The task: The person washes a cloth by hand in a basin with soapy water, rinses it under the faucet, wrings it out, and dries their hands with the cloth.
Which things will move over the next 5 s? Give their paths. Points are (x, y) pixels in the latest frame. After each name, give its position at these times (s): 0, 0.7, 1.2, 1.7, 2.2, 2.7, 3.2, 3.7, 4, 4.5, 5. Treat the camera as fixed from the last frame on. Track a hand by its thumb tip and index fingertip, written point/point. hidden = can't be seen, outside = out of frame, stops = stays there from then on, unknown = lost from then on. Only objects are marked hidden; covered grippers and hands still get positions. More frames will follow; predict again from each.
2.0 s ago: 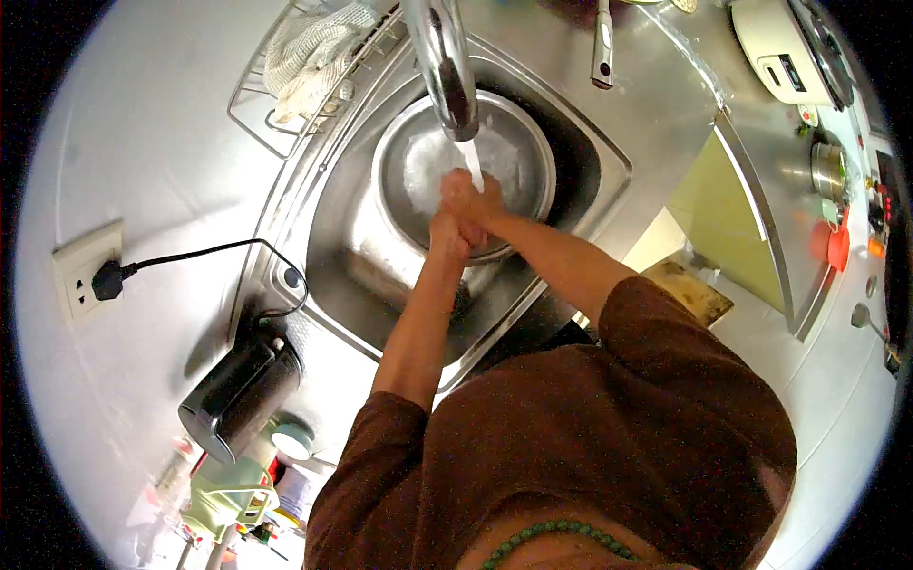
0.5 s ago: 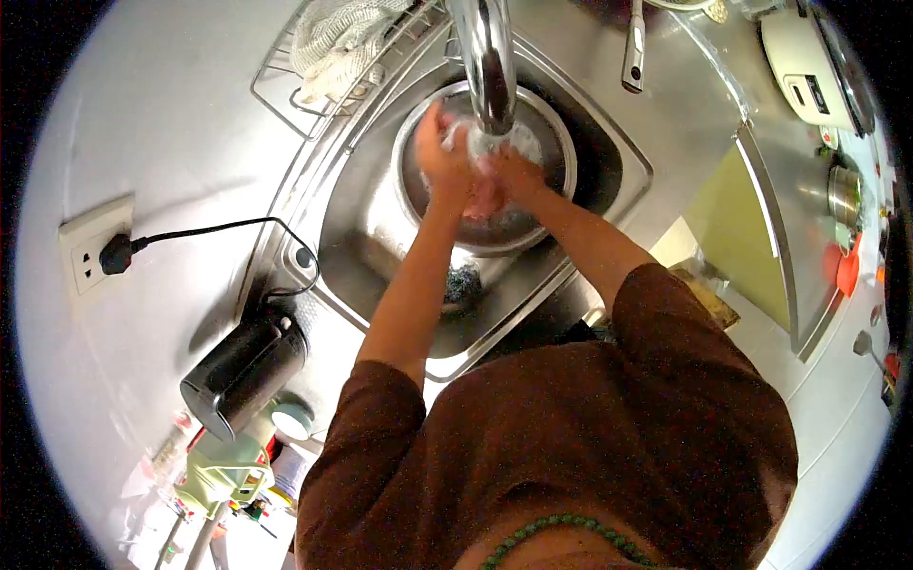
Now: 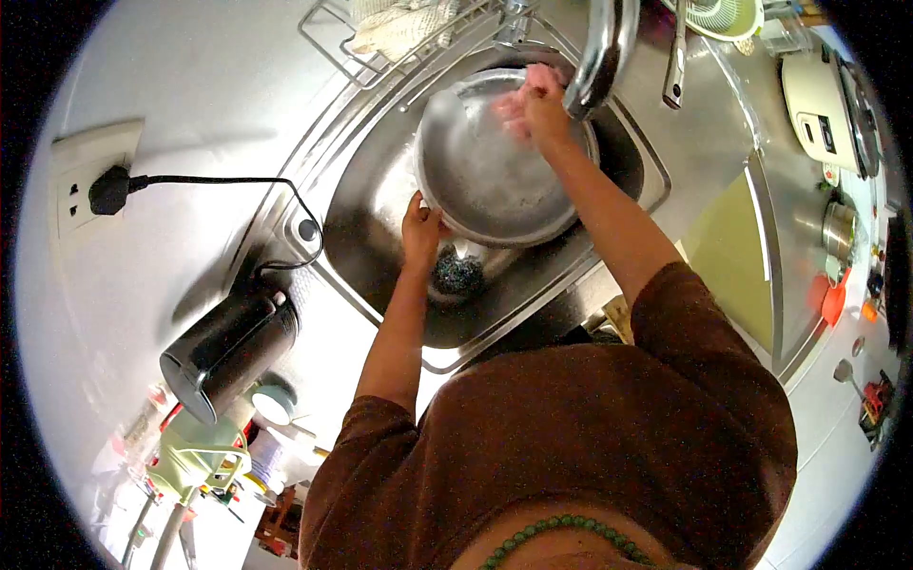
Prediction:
pink cloth: (522, 103) (461, 204) (530, 166) (474, 177) (489, 158) (496, 209) (464, 174) (488, 185) (487, 156) (485, 158) (464, 189)
left hand: (439, 210)/(424, 192) (432, 216)/(424, 193) (429, 200)/(414, 177) (461, 175)/(443, 163) (459, 166)/(480, 168) (491, 178)/(501, 173) (444, 164)/(473, 157) (466, 158)/(484, 152) (448, 155)/(440, 146) (459, 171)/(466, 169) (464, 181)/(483, 168)
right hand: (528, 89)/(531, 78) (484, 248)/(477, 246) (534, 172)/(526, 172) (495, 163)/(494, 156) (487, 164)/(494, 166) (474, 170)/(483, 165) (459, 195)/(460, 187) (489, 155)/(500, 155) (519, 131)/(520, 130) (487, 167)/(491, 165) (442, 209)/(455, 205)

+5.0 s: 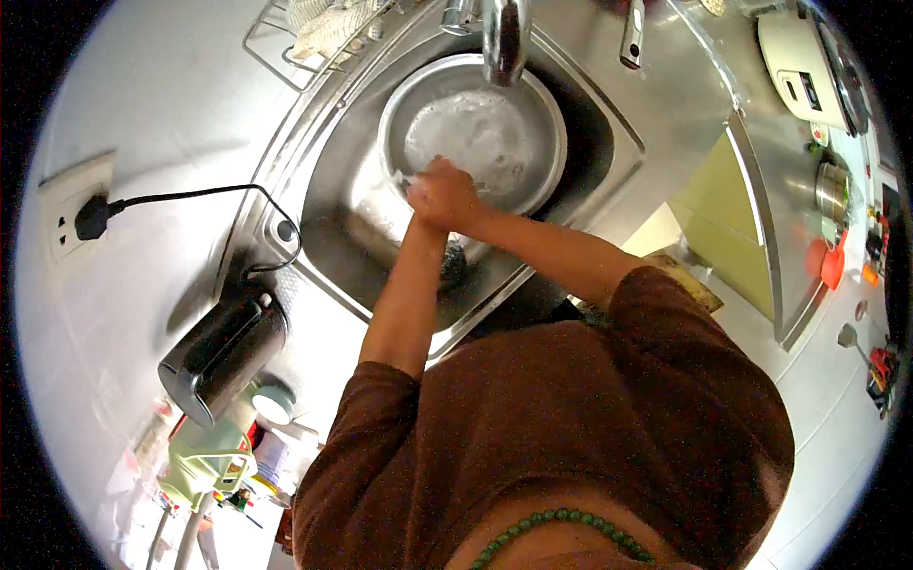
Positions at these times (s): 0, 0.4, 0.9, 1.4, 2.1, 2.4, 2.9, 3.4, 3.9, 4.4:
pink cloth: (432, 174) (458, 138) (439, 178) (456, 145) (459, 144) (443, 144) (477, 180) (452, 200) (456, 166) hidden
left hand: (433, 166)/(451, 151) (395, 160)/(422, 153) (425, 169)/(443, 161) (425, 146)/(436, 135) (469, 161)/(453, 137) (448, 159)/(448, 147) (451, 162)/(463, 151) (427, 152)/(467, 141) (446, 166)/(445, 130) (451, 170)/(455, 148)
right hand: (411, 196)/(424, 191) (473, 109)/(478, 101) (413, 217)/(419, 207) (481, 121)/(484, 106) (469, 140)/(471, 117) (470, 178)/(474, 161) (480, 151)/(469, 148) (457, 193)/(459, 187) (456, 123)/(442, 153) (458, 143)/(450, 162)

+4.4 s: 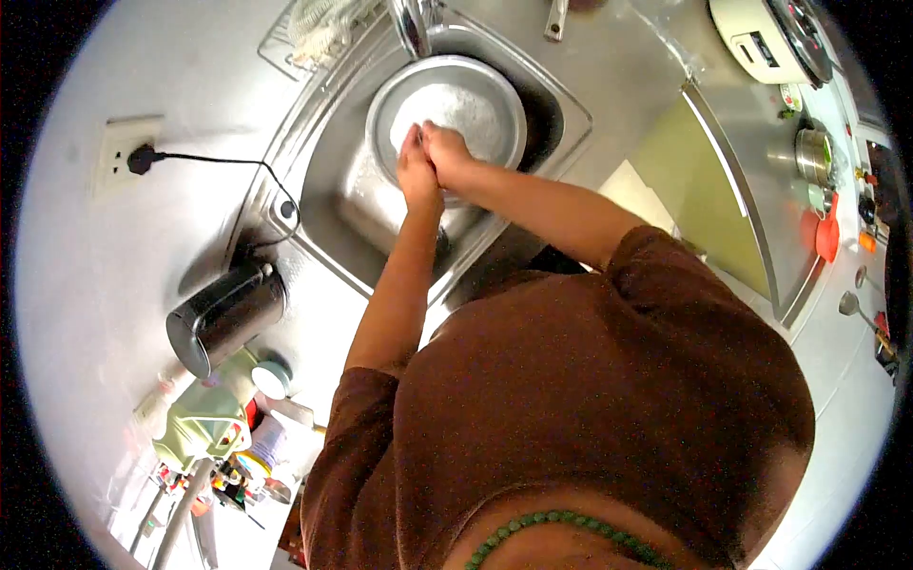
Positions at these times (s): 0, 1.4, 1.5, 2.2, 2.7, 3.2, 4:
pink cloth: hidden outside outside (622, 80) (523, 185) (386, 301) (284, 194)
left hand: (412, 139)/(418, 125) (506, 120)/(502, 101) (506, 122)/(503, 102) (514, 149)/(513, 133) (520, 220)/(530, 186) (401, 320)/(390, 297) (320, 202)/(287, 188)
right hand: (422, 123)/(417, 139) (474, 6)/outside (481, 4)/outside (618, 94)/(617, 74) (514, 222)/(511, 212) (409, 328)/(396, 322) (301, 192)/(289, 195)

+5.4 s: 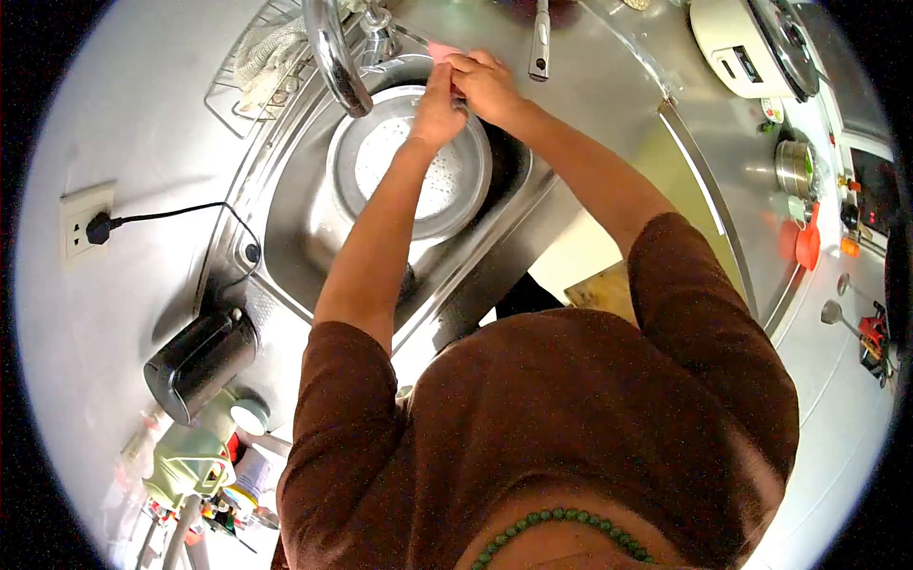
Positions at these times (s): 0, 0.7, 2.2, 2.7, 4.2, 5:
pink cloth: (447, 57) (512, 192) (388, 196) (326, 238) (402, 114) (393, 99)
round metal basin: (409, 165) (409, 165) (380, 177) (402, 182) stops
chrome faucet handle: (377, 43) (377, 43) (377, 43) (377, 43) (390, 69) (374, 70)
left hand: (459, 106)/(453, 63) (511, 215)/(519, 192) (374, 246)/(376, 244) (407, 242)/(406, 253) (362, 67)/(390, 80) (383, 70)/(387, 71)
right hand: (462, 87)/(449, 74) (508, 214)/(509, 205) (378, 169)/(382, 180) (317, 212)/(323, 222) (407, 53)/(391, 91) (390, 63)/(378, 86)

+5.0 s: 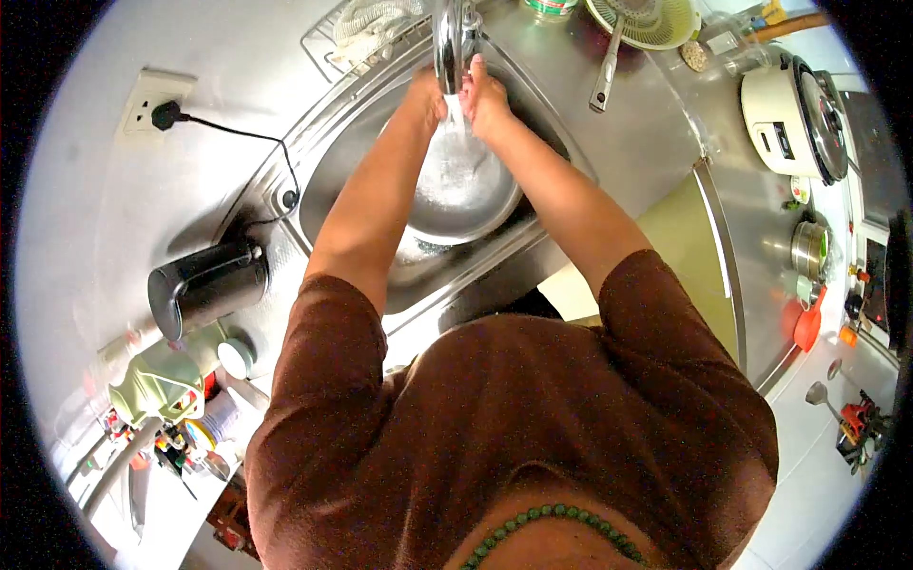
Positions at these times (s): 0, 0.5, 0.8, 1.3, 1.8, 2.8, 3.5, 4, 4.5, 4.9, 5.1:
pink cloth: (465, 94) (449, 167) (452, 178) (450, 176) (438, 169) (440, 165) (449, 160) (442, 164) (430, 180) (431, 189) (455, 193)
left hand: (461, 67)/(464, 68) (440, 145)/(437, 139) (439, 168)/(445, 159) (429, 158)/(432, 155) (414, 171)/(416, 168) (448, 181)/(440, 154) (471, 181)/(467, 155) (453, 195)/(437, 175) (425, 172)/(439, 171) (441, 178)/(445, 178) (445, 172)/(454, 176)
right hand: (471, 61)/(455, 78) (449, 143)/(453, 144) (452, 151)/(452, 148) (460, 145)/(464, 144) (473, 150)/(478, 147) (460, 172)/(457, 155) (470, 172)/(473, 145) (466, 149)/(467, 145) (437, 173)/(439, 176) (416, 208)/(427, 206) (445, 165)/(453, 167)

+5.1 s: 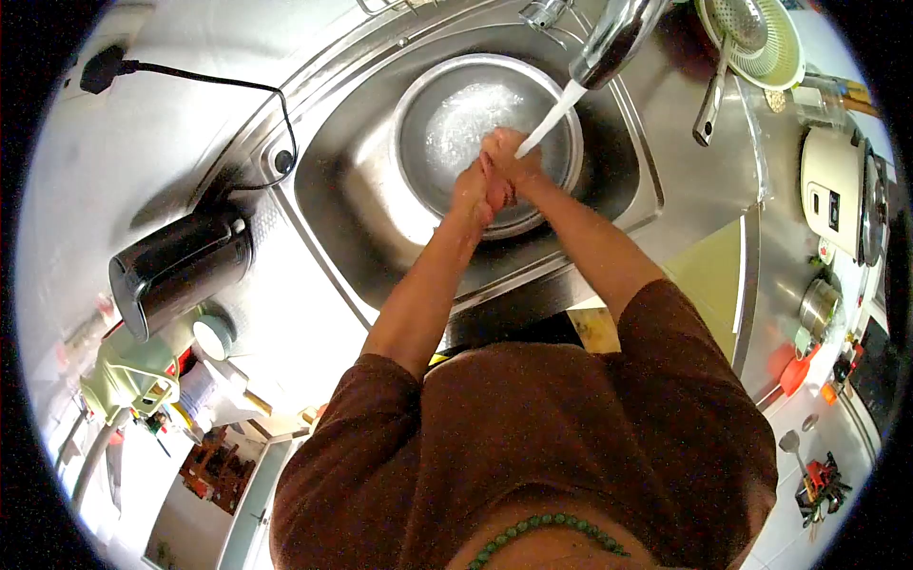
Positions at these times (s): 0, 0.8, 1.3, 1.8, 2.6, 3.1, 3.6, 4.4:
pink cloth: (494, 182) (476, 128) (499, 173) (499, 173) (498, 149) (455, 170) (472, 149) (466, 130)
chrome faucet handle: (544, 11) (544, 11) (544, 11) (546, 41) (544, 15) stops
left hand: (483, 152)/(492, 157) (499, 170)/(482, 140) (523, 81)/(518, 50) (536, 37)/(522, 29) (444, 134)/(454, 141) (449, 149)/(474, 156) (440, 140)/(447, 137) (444, 144)/(449, 137)
right hand: (485, 144)/(495, 148) (494, 148)/(486, 128) (545, 72)/(555, 55) (562, 47)/(556, 36) (509, 124)/(517, 102) (437, 187)/(450, 186) (489, 118)/(496, 113) (483, 137)/(485, 123)

